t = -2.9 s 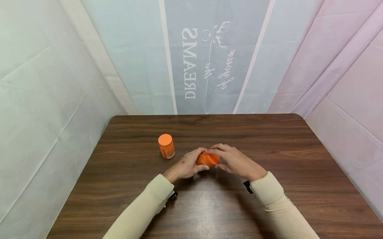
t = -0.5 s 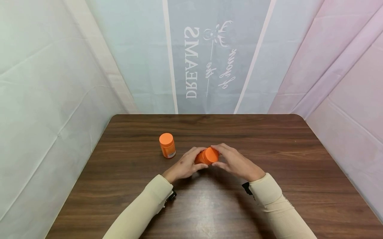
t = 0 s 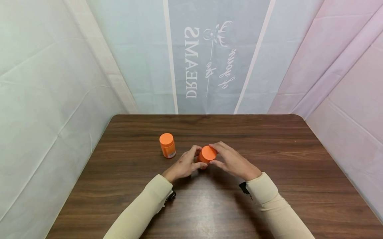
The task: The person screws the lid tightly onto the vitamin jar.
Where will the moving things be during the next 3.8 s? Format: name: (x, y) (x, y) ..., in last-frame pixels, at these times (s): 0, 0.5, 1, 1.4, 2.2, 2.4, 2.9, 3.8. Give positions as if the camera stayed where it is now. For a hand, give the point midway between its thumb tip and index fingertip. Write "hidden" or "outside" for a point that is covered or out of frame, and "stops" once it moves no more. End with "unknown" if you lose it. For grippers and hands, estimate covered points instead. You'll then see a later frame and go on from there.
orange vitamin jar with lid: (207, 156) (208, 157) (208, 155) (213, 155) (226, 152) (228, 151) (236, 150) (243, 148)
left hand: (208, 158) (208, 157) (209, 156) (213, 155) (224, 155) (227, 155) (235, 154) (242, 155)
right hand: (213, 155) (214, 154) (218, 153) (223, 152) (238, 151) (240, 151) (249, 149) (257, 148)

